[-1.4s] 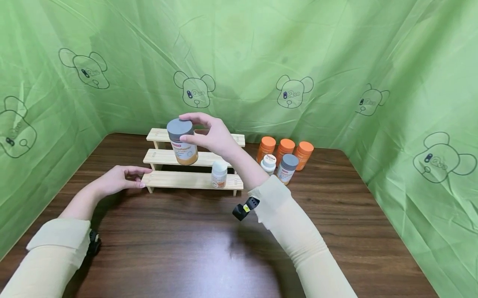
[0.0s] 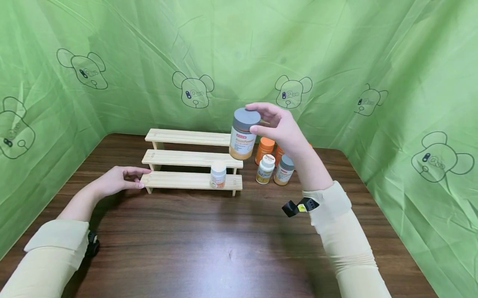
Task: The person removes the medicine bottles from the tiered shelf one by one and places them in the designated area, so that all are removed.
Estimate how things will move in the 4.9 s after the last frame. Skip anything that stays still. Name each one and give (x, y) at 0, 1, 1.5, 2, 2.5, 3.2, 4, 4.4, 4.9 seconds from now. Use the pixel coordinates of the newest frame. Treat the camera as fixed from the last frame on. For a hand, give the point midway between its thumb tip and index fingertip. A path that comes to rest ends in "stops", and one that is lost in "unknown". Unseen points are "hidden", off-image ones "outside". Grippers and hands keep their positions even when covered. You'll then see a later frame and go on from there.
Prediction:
gray-capped supplement bottle: (243, 134) (290, 149) (305, 159) (315, 162) (312, 165) (305, 170) stops
right hand: (247, 118) (297, 136) (314, 149) (324, 154) (320, 158) (312, 162) (313, 161) (318, 155) (321, 148)

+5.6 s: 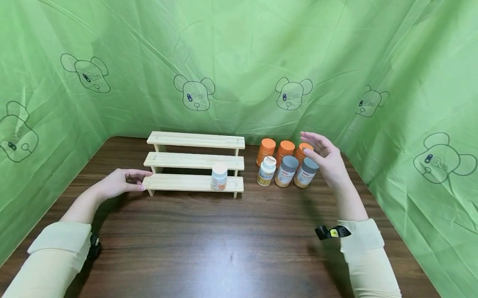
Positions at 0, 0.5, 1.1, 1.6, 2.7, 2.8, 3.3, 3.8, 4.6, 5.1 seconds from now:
small white bottle with orange and blue label: (219, 177) (219, 177) (219, 177) (219, 177) (219, 176) (219, 176) (219, 177) (229, 172) (251, 177) (262, 186)
right hand: (305, 142) (286, 142) (254, 149) (234, 155) (215, 167) (214, 169) (215, 169) (224, 163) (249, 168) (261, 178)

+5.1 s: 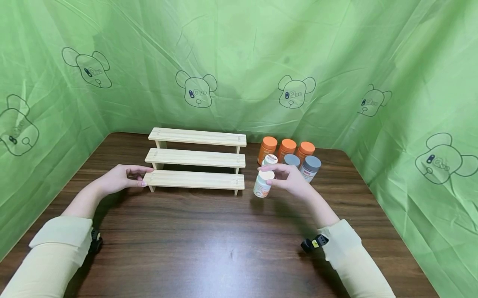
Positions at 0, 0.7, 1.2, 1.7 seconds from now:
right hand: (263, 176) (268, 184) stops

